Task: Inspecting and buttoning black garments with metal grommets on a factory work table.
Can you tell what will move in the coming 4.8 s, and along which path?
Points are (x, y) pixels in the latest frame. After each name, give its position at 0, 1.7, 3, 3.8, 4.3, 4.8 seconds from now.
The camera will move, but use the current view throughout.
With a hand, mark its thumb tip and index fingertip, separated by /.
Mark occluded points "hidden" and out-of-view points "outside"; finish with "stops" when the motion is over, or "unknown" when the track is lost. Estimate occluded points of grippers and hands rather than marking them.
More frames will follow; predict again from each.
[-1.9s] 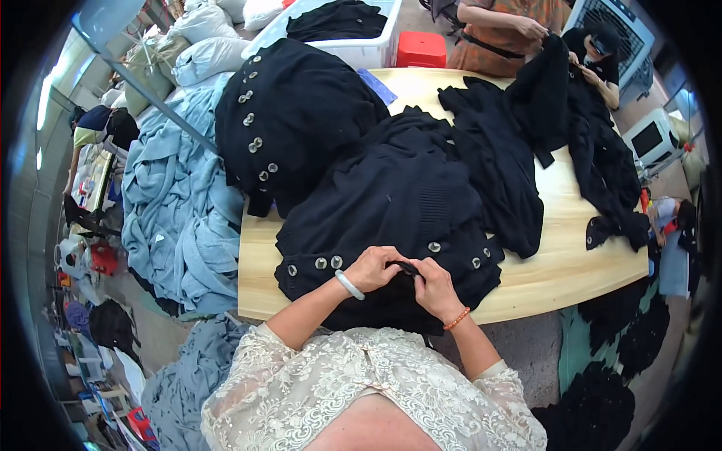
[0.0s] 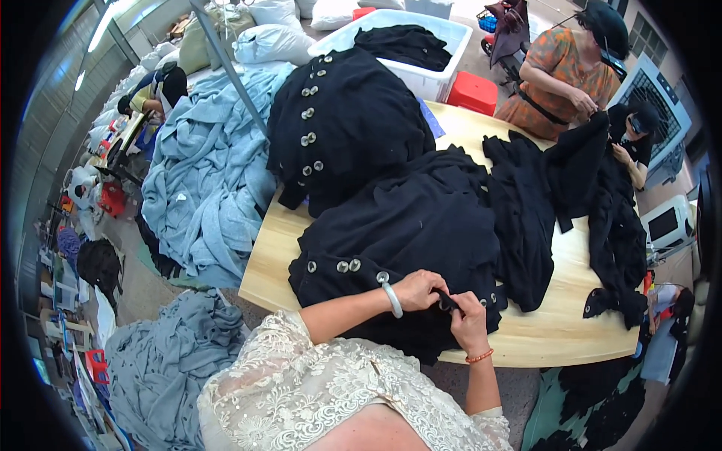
black buttoned cardigan: (400, 248) (468, 271) (349, 131) stops
black buttoned cardigan: hidden (379, 287) (397, 243) (419, 253) (395, 257) (386, 251)
left hand: (435, 296)/(442, 293) (494, 226)/(500, 225) (317, 183)/(335, 172) (311, 273)/(311, 265) (341, 267)/(338, 262) (339, 265)/(340, 259)
right hand: (457, 307)/(452, 297) (528, 313)/(543, 292) (532, 218)/(522, 204) (484, 274)/(489, 282) (435, 263)/(435, 248) (351, 277)/(354, 272)

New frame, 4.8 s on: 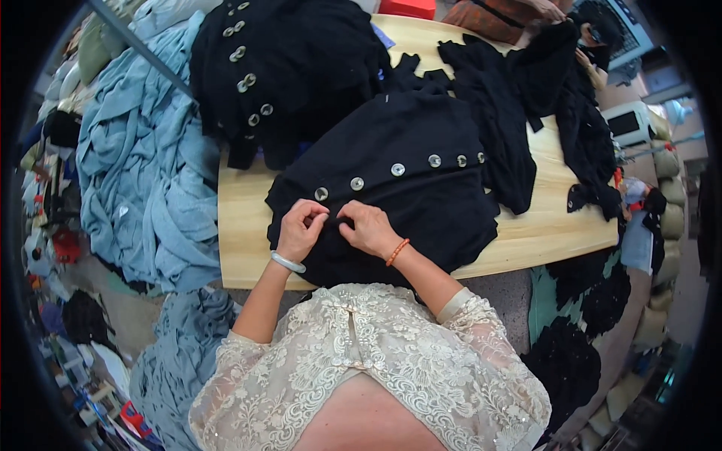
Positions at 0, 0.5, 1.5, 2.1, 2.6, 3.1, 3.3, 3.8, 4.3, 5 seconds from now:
black buttoned cardigan: (384, 189) (384, 187) (346, 213) (354, 198) (407, 192) (420, 189) (420, 197) (430, 198) (408, 198) (425, 194)
left hand: (324, 217)/(323, 210) (336, 203)/(335, 203) (337, 206)/(340, 202) (340, 199)/(342, 192) (366, 195)/(362, 190) (368, 194)/(367, 195) (366, 213)/(369, 204) (354, 197)/(360, 195) (354, 193)/(345, 185) (403, 181)/(401, 183)
right hand: (342, 225)/(343, 219) (341, 224)/(340, 212) (357, 213)/(349, 205) (378, 210)/(377, 204) (372, 213)/(372, 212) (367, 213)/(375, 197) (367, 213)/(375, 202) (372, 212)/(372, 205) (408, 209)/(412, 207) (401, 200)/(406, 191)

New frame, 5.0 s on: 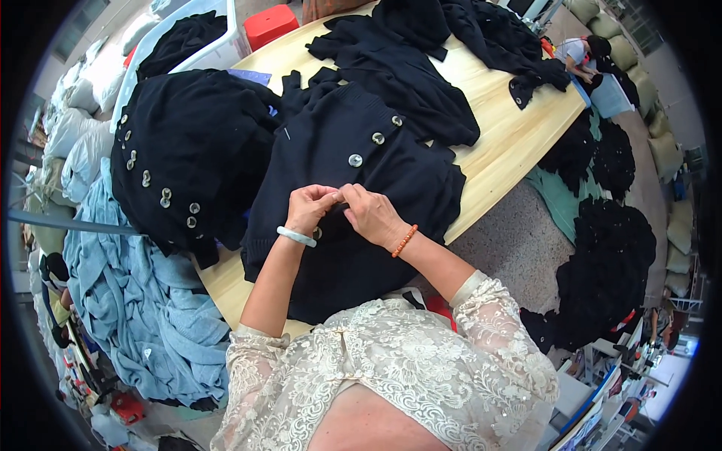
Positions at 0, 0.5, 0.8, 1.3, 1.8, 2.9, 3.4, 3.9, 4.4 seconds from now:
black buttoned cardigan: (350, 197) (355, 184) (355, 191) (359, 183) (352, 173) (355, 185) stops
left hand: (338, 192)/(339, 194) (329, 211)/(334, 196) (327, 210)/(332, 202) (338, 196)/(335, 184) (355, 173)/(351, 170) (354, 199)/(357, 193) (377, 184)/(380, 173) (377, 184)/(374, 185) (368, 203)/(371, 196)
right hand: (347, 210)/(345, 200) (347, 209)/(346, 197) (351, 200)/(342, 197) (374, 190)/(374, 185) (371, 186)/(370, 176) (377, 194)/(372, 191) (388, 202)/(388, 198) (387, 201)/(386, 180) (392, 202)/(384, 196)

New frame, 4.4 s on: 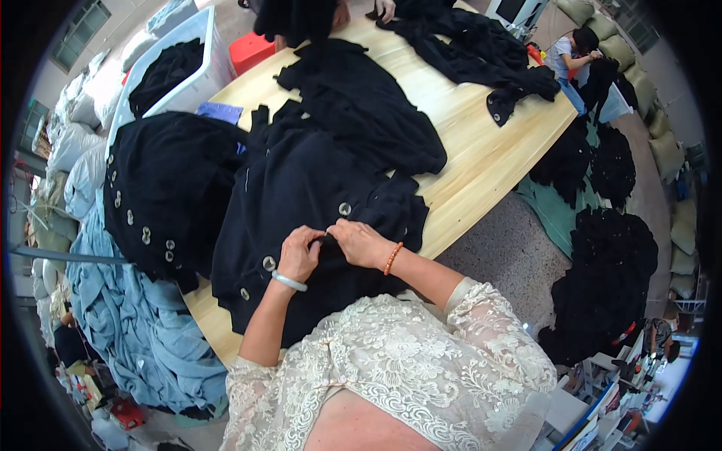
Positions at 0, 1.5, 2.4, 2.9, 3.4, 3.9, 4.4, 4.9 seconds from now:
black buttoned cardigan: (310, 225) (299, 226) (295, 227) (322, 220) (510, 250) (343, 195) (183, 200) (183, 200)
black buttoned cardigan: hidden hidden hidden hidden (252, 253) (252, 253) (252, 253) (267, 257)
left hand: (317, 243)/(320, 236) (363, 212)/(362, 211) (349, 237)/(351, 227) (316, 253)/(304, 231) (451, 299)/(445, 201) (274, 150)/(284, 144) (251, 229)/(245, 211) (267, 313)/(263, 294)
right hand: (342, 241)/(334, 234) (370, 226)/(363, 210) (365, 240)/(365, 235) (392, 201)/(390, 139) (471, 209)/(463, 213) (377, 185)/(368, 157) (372, 230)/(362, 209) (373, 217)/(351, 207)

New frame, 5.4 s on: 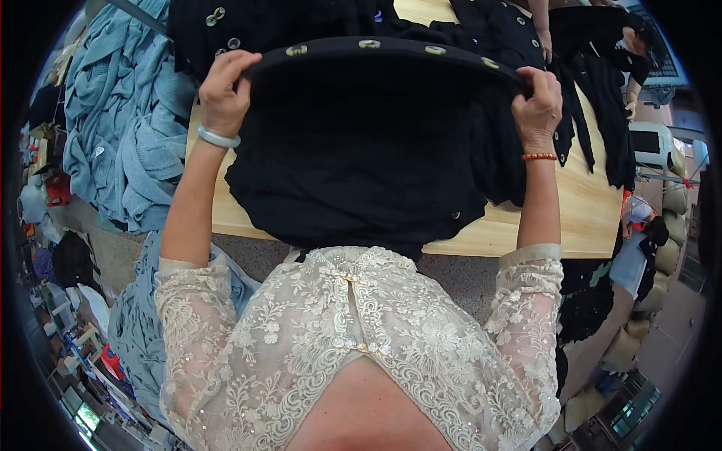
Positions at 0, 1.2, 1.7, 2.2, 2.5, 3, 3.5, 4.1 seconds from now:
black buttoned cardigan: (367, 118) (360, 122) (338, 117) (399, 112) (399, 106) (402, 104) (392, 112) (349, 114)
left hand: (240, 75)/(254, 58) (288, 148)/(281, 143) (278, 157)/(275, 157) (283, 132)/(279, 130) (284, 139)/(282, 139) (285, 161)/(291, 141) (281, 149)/(285, 144) (267, 146)/(268, 133)
right hand: (524, 87)/(521, 75) (480, 126)/(484, 116) (293, 160)/(298, 151) (291, 166)/(292, 155) (290, 161)/(294, 137) (294, 161)/(298, 141) (305, 160)/(295, 146) (321, 156)/(323, 148)

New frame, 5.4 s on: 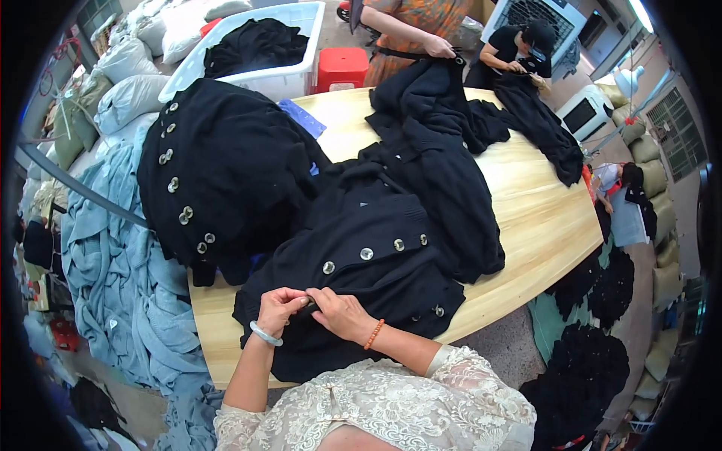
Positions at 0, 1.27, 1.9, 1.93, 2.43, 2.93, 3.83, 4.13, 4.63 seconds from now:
black buttoned cardigan: (350, 259) (339, 284) (360, 265) (360, 267) (364, 260) (380, 262) (386, 272) stops
left hand: (306, 300)/(306, 296) (298, 331)/(289, 323) (328, 313)/(324, 298) (326, 308)/(322, 296) (330, 302)/(331, 300) (326, 311)/(330, 304) (326, 303)/(325, 293) (356, 292)/(359, 286) (358, 293)/(357, 292)
right hand: (315, 314)/(313, 293) (351, 323)/(350, 316) (345, 330)/(343, 322) (344, 330)/(342, 321) (340, 318)/(340, 301) (343, 318)/(337, 308) (367, 311)/(370, 307) (366, 310)/(371, 307) (364, 310)/(369, 295)

